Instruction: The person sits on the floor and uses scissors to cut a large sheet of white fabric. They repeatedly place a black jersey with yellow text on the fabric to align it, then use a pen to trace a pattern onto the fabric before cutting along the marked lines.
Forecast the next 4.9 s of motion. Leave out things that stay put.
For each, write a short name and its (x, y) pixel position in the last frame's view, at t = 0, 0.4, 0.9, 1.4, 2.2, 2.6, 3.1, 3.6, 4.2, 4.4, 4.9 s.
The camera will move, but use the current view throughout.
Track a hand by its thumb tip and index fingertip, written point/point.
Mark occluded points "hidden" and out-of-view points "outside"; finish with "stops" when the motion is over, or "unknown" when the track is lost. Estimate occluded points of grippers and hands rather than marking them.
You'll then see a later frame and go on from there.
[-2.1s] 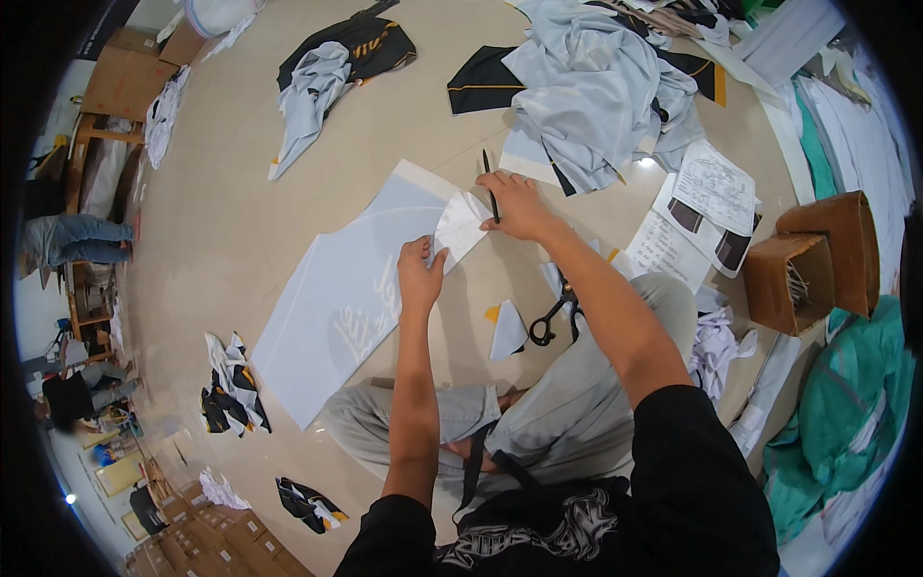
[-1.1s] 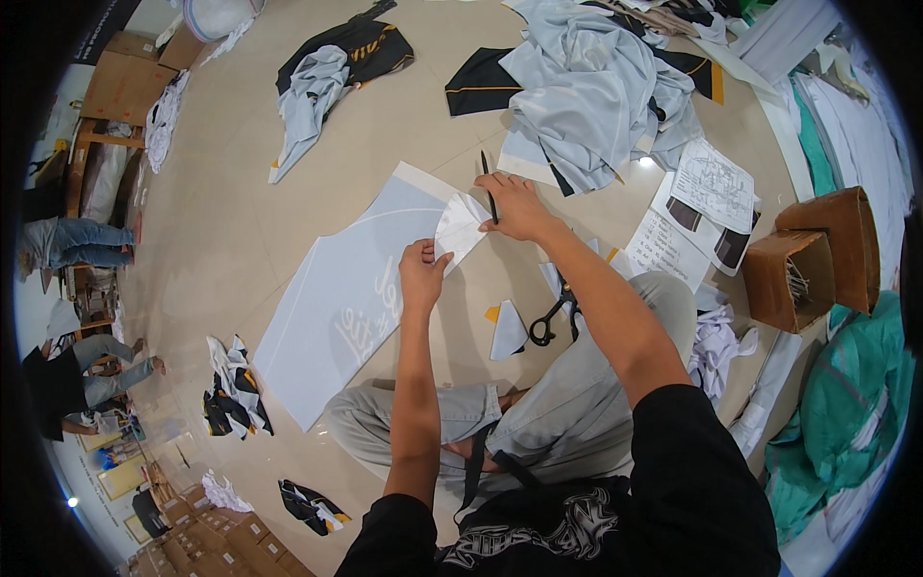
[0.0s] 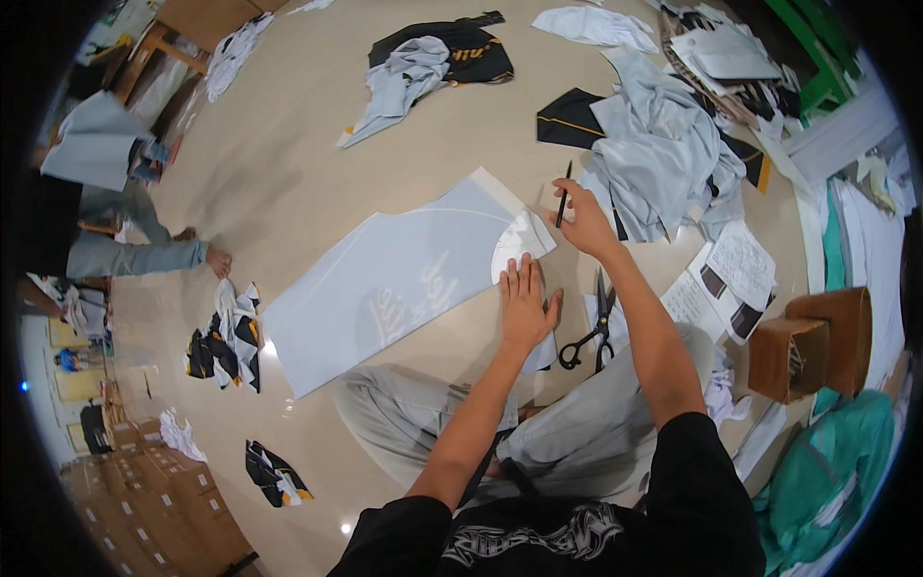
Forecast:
black pen: (564, 195) (522, 215) (534, 224) (535, 222) (534, 222) (533, 221) (440, 224) (451, 194) (519, 227) stops
white paper neckline template: (521, 244) (511, 254) (512, 253) (510, 251) (513, 254) (513, 254) (508, 266) (517, 255) stops
right hand: (549, 217)/(557, 189) (512, 213)/(513, 224) (517, 225)/(522, 230) (516, 229)/(523, 229) (517, 231)/(522, 229) (514, 231)/(520, 229) (433, 226)/(428, 210) (437, 212)/(439, 211) (506, 242)/(508, 242) (507, 241)/(510, 240) (513, 242)/(515, 238)

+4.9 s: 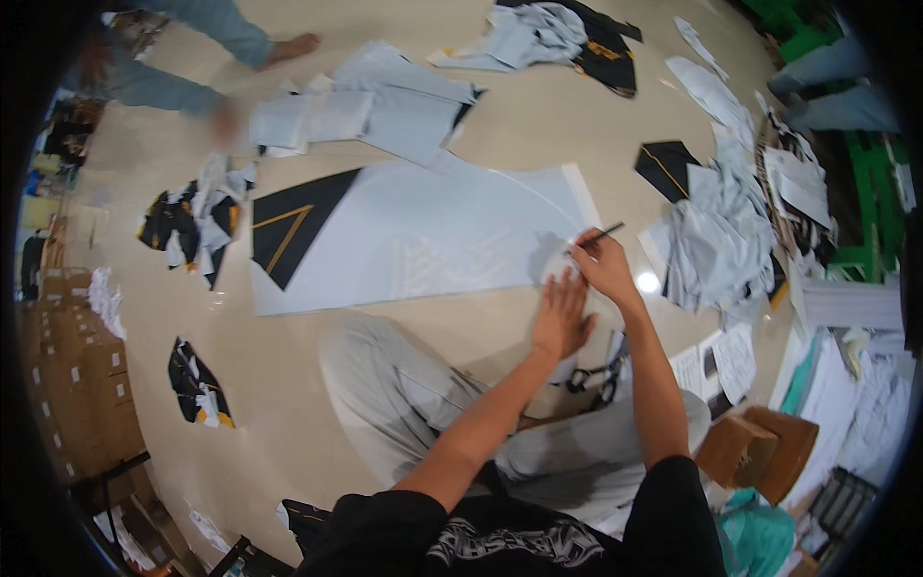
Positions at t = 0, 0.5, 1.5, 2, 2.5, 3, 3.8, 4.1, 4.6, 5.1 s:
black pen: (594, 238) (554, 257) (560, 249) (601, 226) (671, 245) (651, 297) hidden hidden (660, 333) (660, 333)
black tailor's scissors: (604, 372) (604, 372) (604, 372) (604, 372) (604, 372) (604, 372) (620, 353) (618, 350) (606, 365) (529, 389)
white paper neckline template: (562, 263) (577, 247) (580, 248) (582, 258) (618, 278) (616, 347) (527, 400) (517, 398) (513, 398) (485, 392)
left hand: (598, 317)/(584, 281) (594, 318)/(579, 282) (595, 317)/(581, 281) (593, 314)/(581, 276) (599, 315)/(589, 276) (597, 342)/(590, 311) (537, 380)/(533, 358) (539, 382)/(534, 360) (545, 394)/(541, 374) (480, 271)/(470, 239)
right hand: (576, 252)/(577, 248) (545, 275)/(549, 270) (549, 260)/(551, 257) (584, 228)/(587, 228) (653, 242)/(655, 247) (634, 309)/(640, 315) (586, 367)/(594, 360) (587, 361)/(605, 354) (611, 346)/(610, 351) (553, 377)/(539, 395)

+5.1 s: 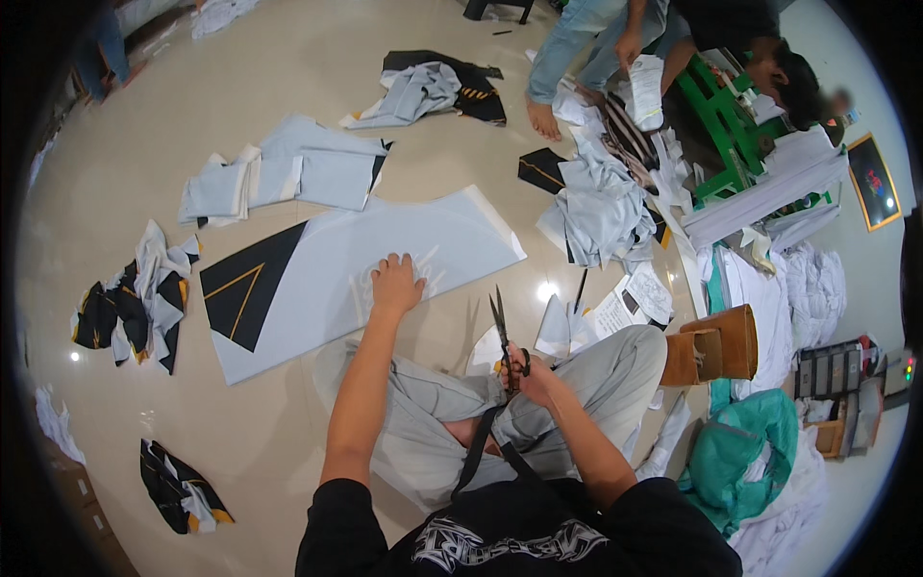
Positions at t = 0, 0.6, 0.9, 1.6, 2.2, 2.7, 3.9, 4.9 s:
black tailor's scissors: (505, 343) (486, 317) (484, 312) (481, 310) (474, 306) (468, 302) (461, 283) (459, 266)
left hand: (423, 285)/(406, 261) (424, 288)/(393, 246) stops
right hand: (514, 340)/(509, 362) (483, 332)/(489, 347) (479, 325)/(486, 340) (474, 326)/(483, 337) (468, 320)/(474, 334) (461, 314)/(467, 329) (453, 289)/(455, 307) (450, 267)/(448, 286)

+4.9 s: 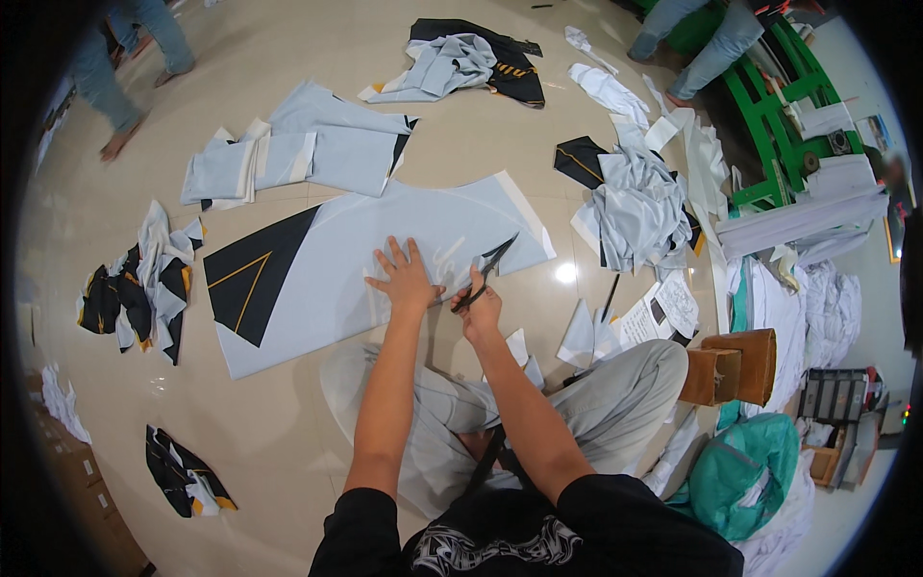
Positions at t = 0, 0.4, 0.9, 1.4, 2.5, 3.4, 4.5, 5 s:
black tailor's scissors: (486, 271) (487, 265) (493, 254) (496, 248) (508, 239) (560, 299) (537, 307) (557, 305)
black jersey panel with yellow text and pale reverse: hidden hidden hidden (375, 262) hidden (357, 271) (616, 214) (632, 228)
small pale fabric scrap with yellow edge: (532, 374) (532, 374) (532, 374) (532, 374) (532, 374) (532, 374) (516, 379) (509, 361)
right hand: (475, 266)/(472, 286) (478, 257)/(471, 277) (485, 245)/(476, 264) (489, 237)/(480, 257) (504, 227)/(489, 247) (548, 319)/(568, 312) (631, 255)/(663, 237) (551, 306)/(560, 282)

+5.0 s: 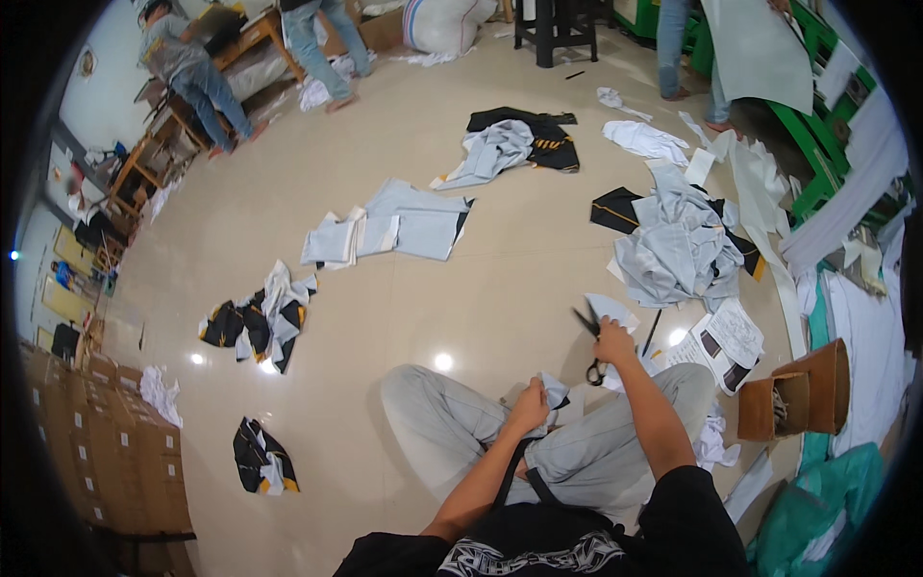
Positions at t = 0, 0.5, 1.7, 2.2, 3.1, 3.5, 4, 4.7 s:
black tailor's scissors: (597, 340) (620, 345) stops
black jersey panel with yellow text and pale reverse: hidden (327, 558) (271, 546) (230, 380) (409, 247) (443, 273) (450, 283) (424, 307)
small pale fabric scrap with yellow edge: (552, 392) (446, 389) hidden hidden hidden hidden hidden hidden
left hand: (541, 391)/(539, 388) (414, 381)/(419, 378) (308, 443)/(310, 429) (308, 162)/(303, 131) (227, 211)/(232, 214) (362, 365)/(356, 361) (349, 372)/(337, 374) (316, 363)/(314, 361)
right hand: (598, 344)/(606, 322) (571, 408)/(565, 391) (385, 427)/(357, 365) (319, 207)/(316, 131) (667, 219)/(653, 196) (596, 313)/(593, 305) (520, 370)/(516, 354) (501, 334)/(506, 333)

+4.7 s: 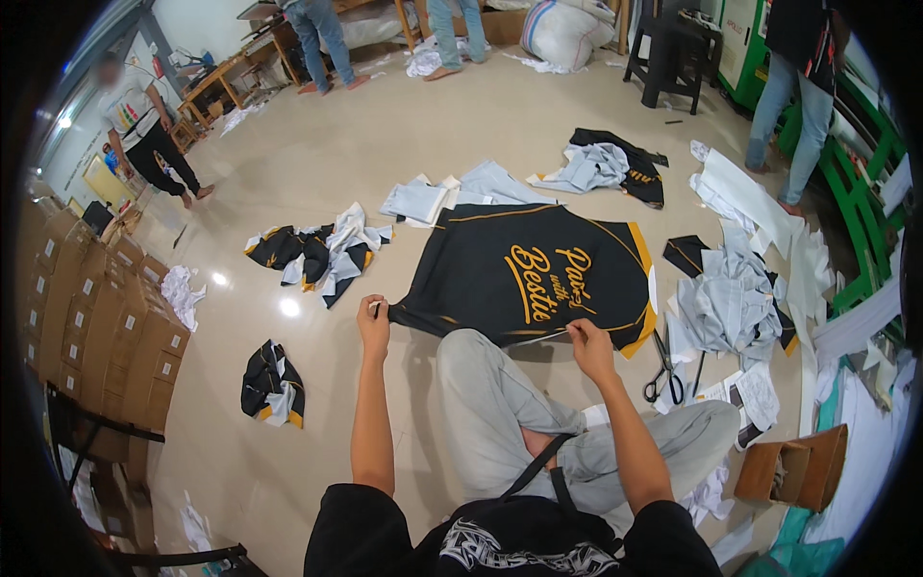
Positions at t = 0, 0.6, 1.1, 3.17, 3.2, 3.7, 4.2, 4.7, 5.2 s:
black jersey panel with yellow text and pale reverse: (526, 277) (540, 290) (548, 292) (514, 297) (516, 296) (529, 291) (519, 301) (509, 302) (511, 282)
left hand: (386, 301)/(384, 299) (408, 330)/(396, 319) (453, 30)/outside (411, 275)/(407, 279) (412, 274)/(406, 277) (412, 343)/(400, 346) (380, 340)/(374, 343) (370, 348)/(358, 352) (345, 271)/(340, 275)
right hand: (576, 328)/(579, 330) (604, 368)/(610, 369) (604, 367)/(607, 373) (566, 244)/(573, 246) (567, 243)/(573, 244) (652, 302)/(659, 297) (634, 284)/(636, 287) (639, 308)/(646, 311) (668, 256)/(676, 260)

